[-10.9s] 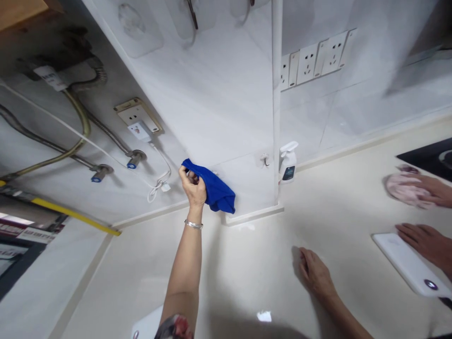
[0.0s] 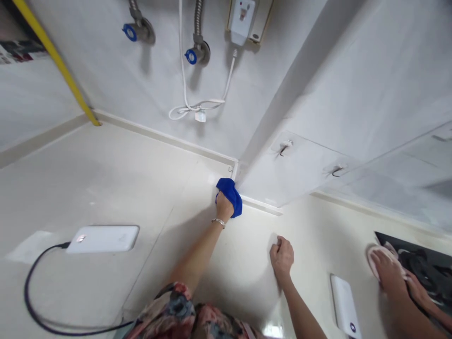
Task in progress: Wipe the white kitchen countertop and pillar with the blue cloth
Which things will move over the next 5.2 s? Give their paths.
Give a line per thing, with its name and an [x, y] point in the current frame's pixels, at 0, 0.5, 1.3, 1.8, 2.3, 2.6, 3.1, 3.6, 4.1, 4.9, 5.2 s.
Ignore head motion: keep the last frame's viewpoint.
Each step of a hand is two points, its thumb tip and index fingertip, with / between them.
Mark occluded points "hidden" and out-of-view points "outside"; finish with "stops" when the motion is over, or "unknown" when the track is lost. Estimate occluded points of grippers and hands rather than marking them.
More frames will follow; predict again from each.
small metal adhesive hook: [230, 169] [230, 169] [230, 169] [229, 167] [237, 160] stops

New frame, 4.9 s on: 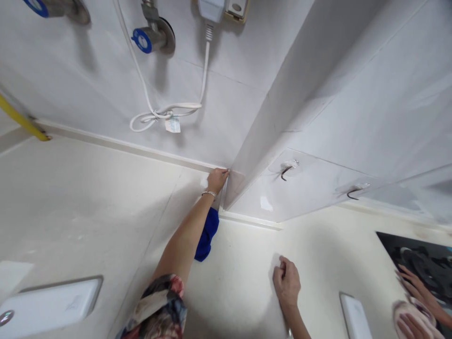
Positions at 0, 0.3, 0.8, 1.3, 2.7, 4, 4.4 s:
blue cloth: [208, 234] [208, 234] [208, 234] [208, 234] [193, 242] [199, 224] [219, 240]
left hand: [228, 172]/[228, 171] [226, 173]/[226, 169] [227, 173]/[228, 171] [223, 176]/[224, 169] [202, 242]/[207, 230] [211, 224]/[212, 214] [231, 239]/[232, 227]

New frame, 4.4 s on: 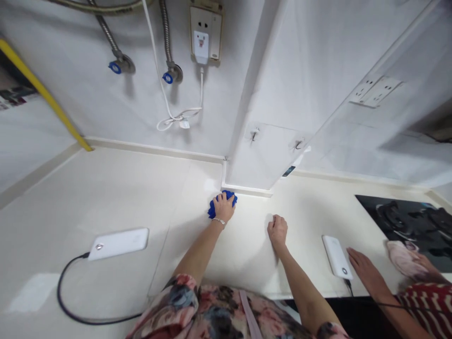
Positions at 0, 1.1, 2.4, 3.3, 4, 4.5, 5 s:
blue cloth: [224, 202] [187, 203] [205, 210] [166, 260] [248, 255] [275, 278] [238, 260]
left hand: [233, 204]/[233, 197] [197, 204]/[197, 195] [219, 213]/[219, 202] [180, 250]/[174, 237] [262, 266]/[262, 247] [284, 297]/[292, 285] [244, 266]/[247, 253]
right hand: [274, 222]/[273, 217] [276, 224]/[275, 219] [275, 223]/[275, 217] [276, 224]/[275, 218] [274, 225]/[274, 217] [281, 229]/[281, 219] [320, 257]/[314, 250]

